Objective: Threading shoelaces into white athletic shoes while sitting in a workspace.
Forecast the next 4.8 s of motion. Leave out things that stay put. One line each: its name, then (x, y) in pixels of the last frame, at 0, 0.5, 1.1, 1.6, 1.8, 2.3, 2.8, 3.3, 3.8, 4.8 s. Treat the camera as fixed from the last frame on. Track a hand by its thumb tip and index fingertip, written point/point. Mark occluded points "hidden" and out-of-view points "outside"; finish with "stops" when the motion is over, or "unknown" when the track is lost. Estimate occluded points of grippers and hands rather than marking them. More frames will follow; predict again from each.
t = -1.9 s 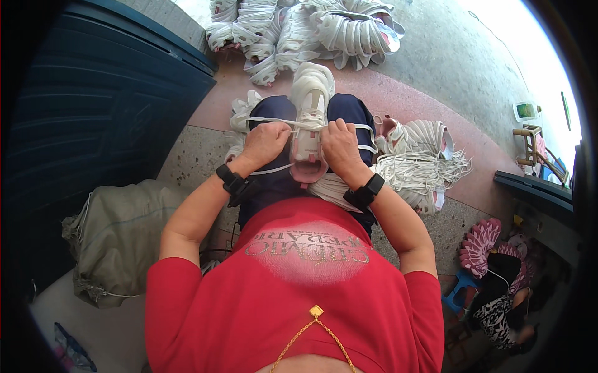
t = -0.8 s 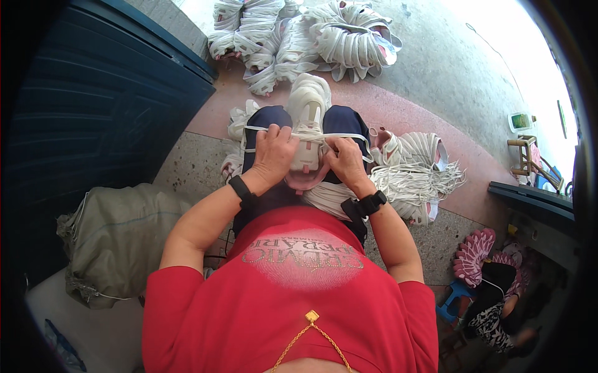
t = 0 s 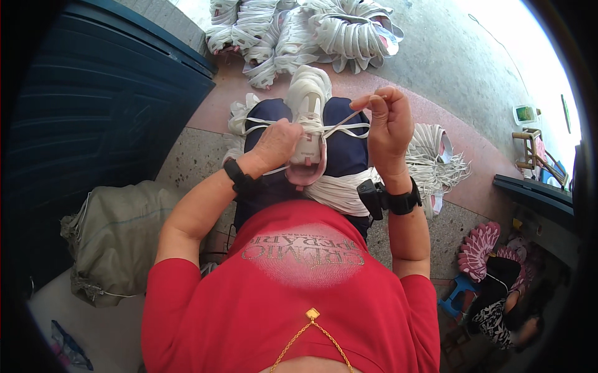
left hand: (300, 138)/(298, 137) (305, 139)/(304, 140) (298, 135)/(295, 136) (309, 139)/(307, 142) (312, 141)/(310, 141) (307, 140)/(306, 130) (303, 150)/(310, 145) (299, 157)/(310, 148) (298, 154)/(305, 144) (160, 97)/(163, 95)
right hand: (361, 100)/(361, 101) (319, 141)/(322, 129) (325, 143)/(321, 131) (326, 142)/(325, 129) (324, 142)/(326, 128) (328, 137)/(331, 131) (335, 130)/(332, 134) (322, 140)/(320, 138) (314, 135)/(312, 133) (339, 116)/(337, 114)

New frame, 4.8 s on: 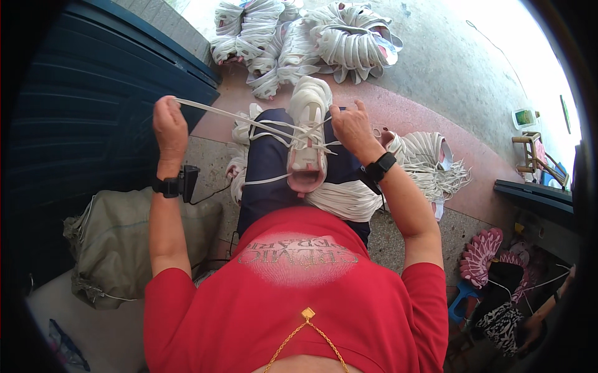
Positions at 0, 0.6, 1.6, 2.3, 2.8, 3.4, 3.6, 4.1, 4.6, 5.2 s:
left hand: (169, 107)/(170, 104) (245, 116)/(247, 103) (291, 134)/(285, 135) (252, 100)/(253, 104) (298, 142)/(293, 143) (299, 132)/(296, 136) (293, 130)/(291, 135) (166, 67)/(171, 68) (281, 150)/(279, 150) (284, 149)/(283, 149)
right hand: (338, 125)/(336, 124) (324, 154)/(329, 158) (517, 221)/(515, 223) (355, 138)/(351, 137) (330, 155)/(333, 159) (338, 160)/(335, 155) (357, 160)/(352, 148) (338, 161)/(336, 162) (327, 153)/(328, 154) (324, 151)/(326, 151)

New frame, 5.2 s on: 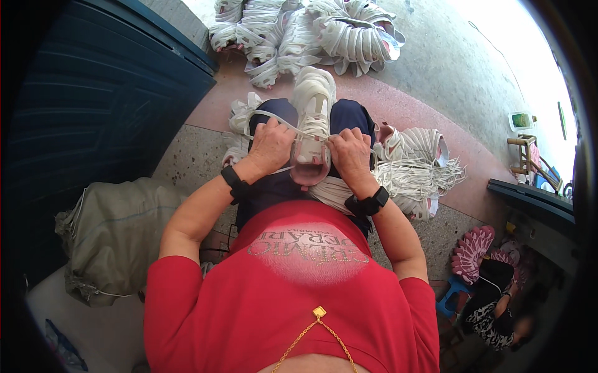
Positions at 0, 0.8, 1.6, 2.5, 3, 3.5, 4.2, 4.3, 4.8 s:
white shoelace: (313, 132) (316, 133) (333, 137) (318, 132) (314, 132) (315, 130) (335, 117) (321, 135) (317, 138)
left hand: (291, 141)/(289, 142) (294, 139)/(295, 133) (340, 128)/(335, 114) (305, 136)/(305, 137) (294, 138)/(291, 137) (291, 134)/(287, 135) (326, 112)/(330, 119) (295, 70)/(302, 81) (207, 53)/(216, 66)
right hand: (331, 145)/(333, 145) (337, 149)/(337, 147) (370, 136)/(370, 132) (322, 153)/(320, 149) (304, 148)/(309, 149) (306, 159)/(311, 157) (511, 73)/(491, 66) (533, 100)/(521, 84) (347, 159)/(346, 158)

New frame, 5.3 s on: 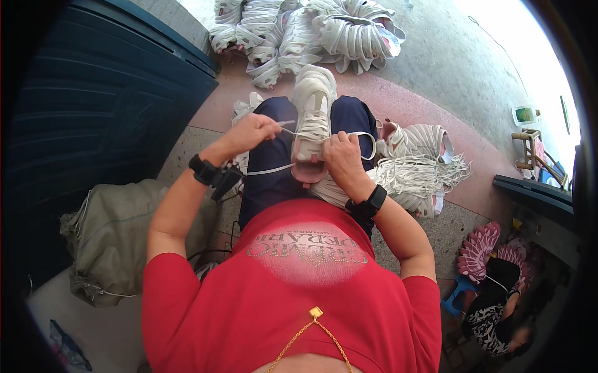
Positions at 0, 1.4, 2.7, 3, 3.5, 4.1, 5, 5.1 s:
left hand: (276, 127)/(278, 131) (294, 142)/(291, 136) (290, 131)/(297, 124) (291, 135)/(286, 134) (297, 118)/(290, 134) (288, 53)/(299, 60) (301, 135)/(296, 135) (302, 133)/(298, 138)
right hand: (330, 151)/(331, 149) (338, 147)/(340, 142) (317, 144)/(320, 146) (300, 145)/(304, 144) (382, 121)/(391, 136) (457, 78)/(448, 79) (343, 149)/(341, 145) (343, 149)/(341, 146)

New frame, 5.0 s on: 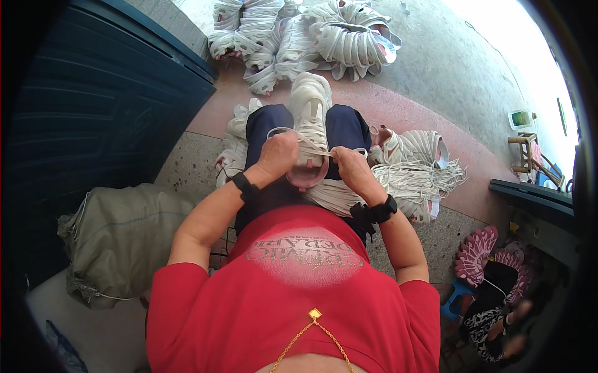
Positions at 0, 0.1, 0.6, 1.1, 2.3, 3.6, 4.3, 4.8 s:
stack of laced white shoe uppers: (309, 130) (310, 130) (309, 130) (310, 132) (305, 128) (298, 102) (284, 95) (260, 62)
white shoelace: (312, 143) (311, 142) (310, 142) (310, 142) (315, 137) (312, 145) (304, 142) (271, 90)
stack of unlaced white shoe uppers: (239, 119) (239, 119) (239, 119) (239, 119) (239, 119) (266, 131) (240, 120) (152, 57)
left hand: (296, 141)/(292, 142) (297, 139)/(293, 145) (287, 138)/(286, 145) (285, 152)/(283, 152) (301, 146)/(300, 141) (234, 117)/(233, 119) (201, 126)/(200, 124) unknown
right hand: (338, 156)/(335, 152) (337, 155)/(335, 152) (344, 165)/(341, 161) (332, 161)/(332, 161) (322, 149)/(322, 148) (321, 116)/(328, 98) (310, 108)/(315, 96) (314, 31)/(319, 19)

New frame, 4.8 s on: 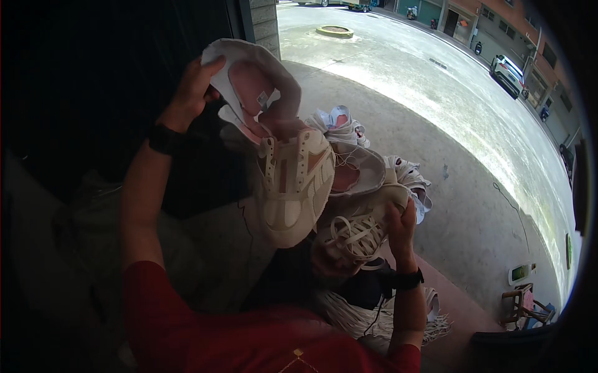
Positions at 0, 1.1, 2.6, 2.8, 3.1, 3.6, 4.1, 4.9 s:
stack of laced white shoe uppers: (361, 222) (289, 192) (312, 214) (316, 199) stops
stack of unlaced white shoe uppers: (282, 159) (252, 112) (331, 186) (340, 187) (330, 177) (345, 184) (352, 210) (299, 189)
white tie string: (291, 276) (291, 276) hidden hidden hidden (286, 196) (296, 216) hidden
left hand: (224, 57)/(228, 61) (238, 77)/(239, 80) (297, 222)/(294, 202) (320, 207)/(313, 180) (320, 205)/(317, 194) (263, 202)/(261, 208) (275, 221)/(272, 221) (301, 211)/(297, 203)
right hand: (388, 208)/(393, 199) (299, 211)/(299, 211) (339, 162)/(332, 165) (345, 161)/(337, 163) (333, 171)/(329, 170) (348, 175)/(348, 175) (365, 200)/(358, 199) (341, 186)/(333, 192)

